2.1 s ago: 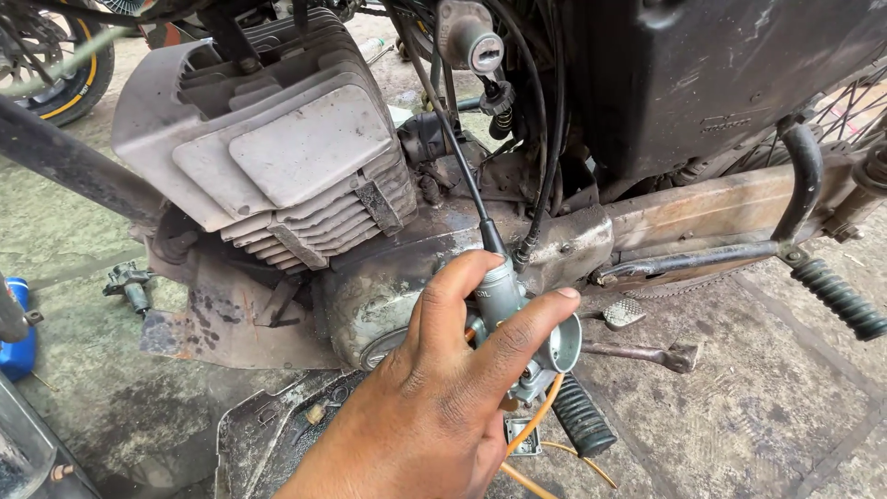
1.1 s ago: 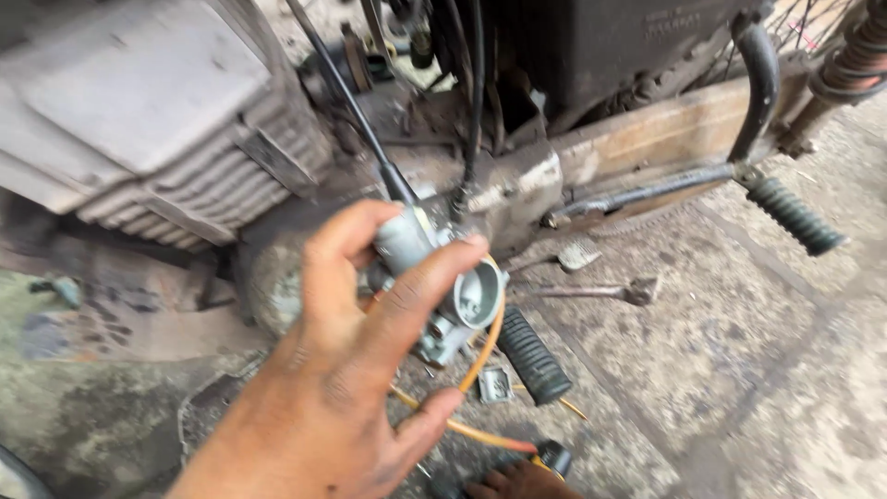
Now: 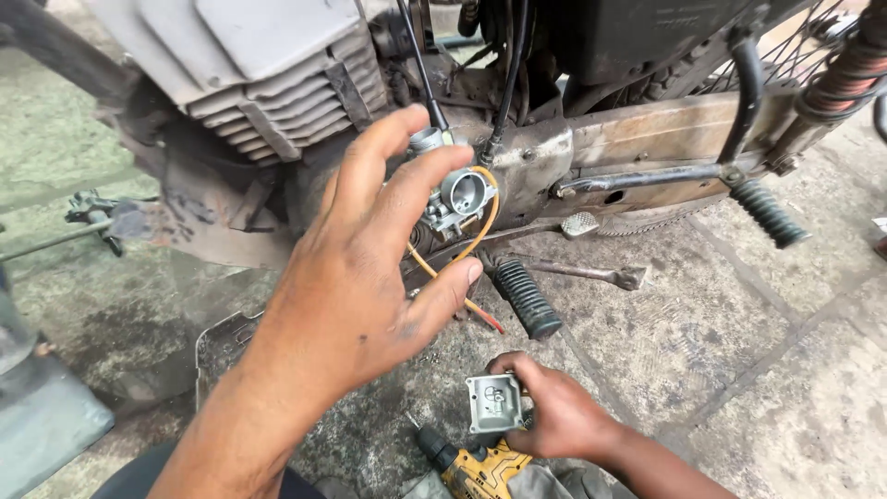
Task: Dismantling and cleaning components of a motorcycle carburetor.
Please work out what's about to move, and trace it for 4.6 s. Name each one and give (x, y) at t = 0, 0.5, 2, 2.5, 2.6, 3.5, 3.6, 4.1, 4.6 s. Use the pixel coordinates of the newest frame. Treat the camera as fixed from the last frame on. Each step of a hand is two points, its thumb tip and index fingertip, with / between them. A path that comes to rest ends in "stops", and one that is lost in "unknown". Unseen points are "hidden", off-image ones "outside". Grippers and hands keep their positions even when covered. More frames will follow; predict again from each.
square metal float bowl with drain hose: (495, 402) outside (462, 462) (427, 489) (429, 497) outside outside outside (410, 453)
grey cloth rag: (554, 484) hidden hidden (668, 457) (669, 456) (567, 467) (552, 468) (513, 475) (457, 484)
left hand: (472, 272)/(455, 154) (415, 456)/(428, 397) (403, 328)/(508, 353) (405, 340)/(481, 344) (406, 342)/(482, 347) (410, 391)/(445, 359) (386, 377)/(434, 349) (492, 487)/(498, 410) (365, 370)/(424, 339)
right hand: (513, 438)/(501, 372) outside unknown

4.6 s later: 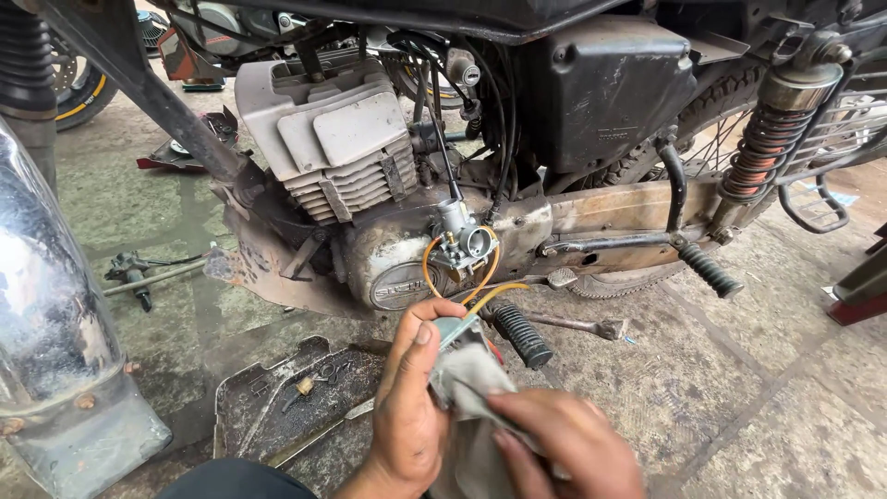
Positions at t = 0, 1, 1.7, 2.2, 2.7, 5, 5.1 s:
square metal float bowl with drain hose: (457, 344) (462, 367) (424, 371) (424, 379) (469, 386) (513, 409) (509, 405)
grey cloth rag: (474, 423) (453, 460) (500, 453) (475, 459) (484, 382) hidden hidden
left hand: (420, 326)/(454, 312) (450, 392)/(475, 348) (394, 338)/(411, 319) (400, 340)/(419, 332) (443, 348)/(457, 347) (509, 396)/(515, 391) (511, 403)/(514, 395)
right hand: (510, 430)/(512, 392) (465, 449)/(464, 394) (521, 461)/(501, 437) (505, 430)/(489, 407) (497, 411)/(485, 370) unknown

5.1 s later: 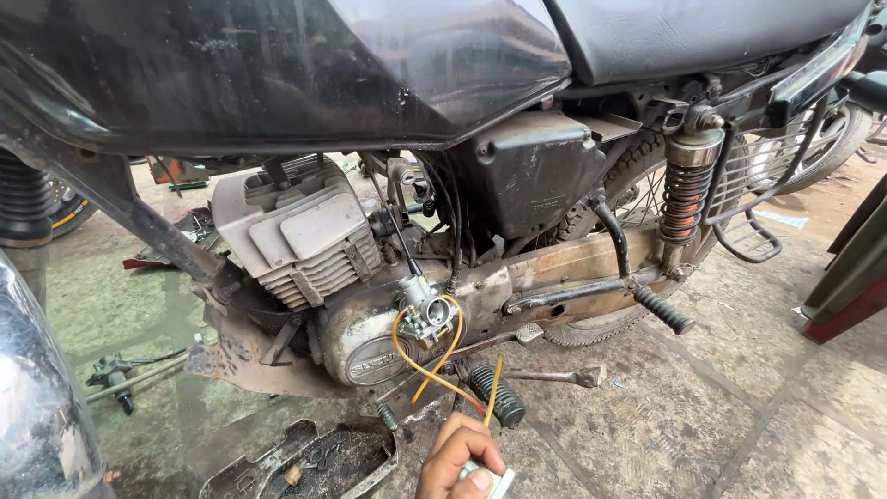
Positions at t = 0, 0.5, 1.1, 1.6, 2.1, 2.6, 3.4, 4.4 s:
square metal float bowl with drain hose: (488, 481) (489, 483) (445, 473) outside (470, 478) (484, 487) outside outside
grey cloth rag: hidden hidden outside (519, 434) outside outside outside outside
left hand: (489, 478)/(494, 469) (475, 470)/(483, 461) (411, 439)/(431, 423) (482, 476)/(494, 462) (435, 437)/(460, 427) (454, 441)/(473, 435) (427, 433)/(448, 451) (485, 450)/(505, 474)

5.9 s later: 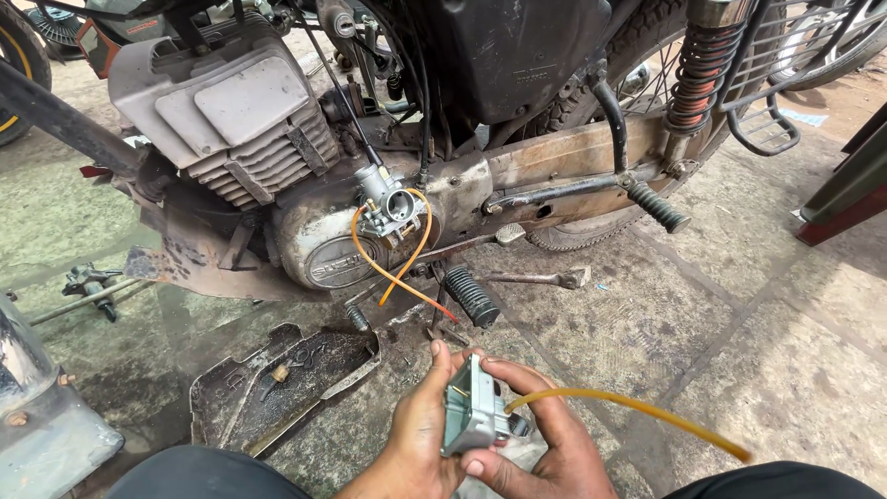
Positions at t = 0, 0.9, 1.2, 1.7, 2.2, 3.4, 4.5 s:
silver carburetor body with orange hoses: (388, 207) (388, 207) (388, 207) (396, 168) (395, 153) (384, 143) (356, 125)
square metal float bowl with drain hose: (478, 410) (531, 274) (532, 256) (523, 229) (538, 226) (488, 219) (435, 181)
left hand: (430, 344)/(483, 359) (365, 268)/(341, 225) (367, 190)/(318, 154) (389, 141)/(389, 151) (385, 109)/(391, 135) (360, 91)/(381, 125) (324, 79)/(378, 109)
right hand: (469, 464)/(489, 366) (523, 318)/(559, 210) (526, 274)/(543, 217) (553, 228)/(515, 213) (600, 209)/(524, 168) (472, 248)/(499, 177) (401, 222)/(469, 133)

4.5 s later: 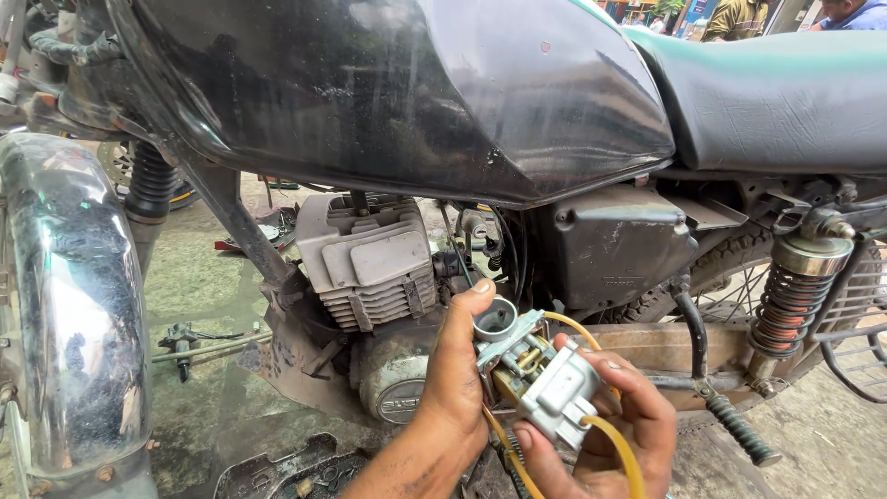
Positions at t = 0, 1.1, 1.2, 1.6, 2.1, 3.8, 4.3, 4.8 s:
silver carburetor body with orange hoses: (507, 340) (513, 343) (517, 342) (527, 346) (530, 349) (457, 386) (455, 399) (457, 407)
square metal float bowl with drain hose: (560, 396) (557, 390) (550, 388) (550, 383) (542, 381) (463, 426) (460, 444) (461, 448)
left hand: (482, 287)/(516, 313) (497, 295)/(509, 310) (501, 296)/(511, 309) (497, 295)/(507, 301) (574, 432)/(519, 316) (486, 462)/(468, 358) (463, 445)/(450, 364) (462, 440)/(450, 372)
right hand: (519, 425)/(601, 363) (528, 412)/(590, 356) (523, 411)/(588, 355) (518, 413)/(583, 351) (503, 411)/(582, 354) outside unknown

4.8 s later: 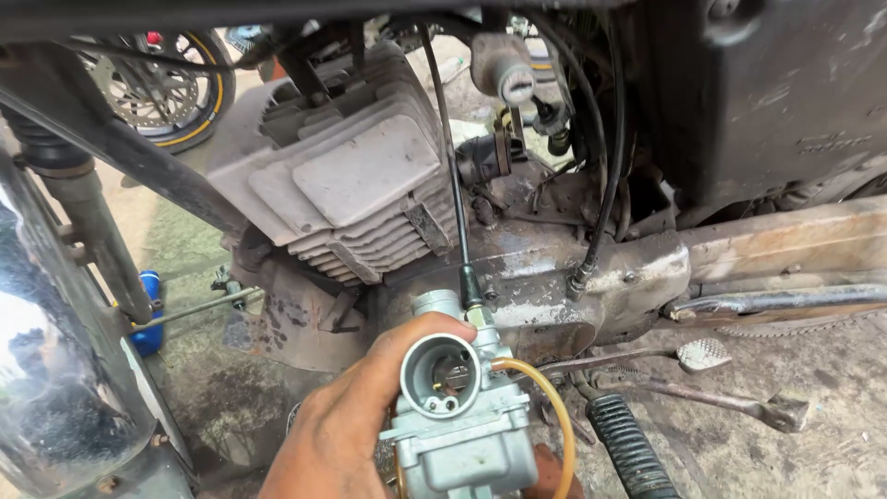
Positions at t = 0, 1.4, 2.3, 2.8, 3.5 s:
silver carburetor body with orange hoses: (452, 399) (447, 405) (405, 455) (435, 443) (471, 413)
square metal float bowl with drain hose: (468, 460) (463, 475) outside outside (522, 498)
left hand: (469, 447)/(446, 327) outside/(451, 331) outside/(454, 342) outside/(479, 336) outside/(499, 327)
right hand: outside/(520, 491) outside outside outside outside

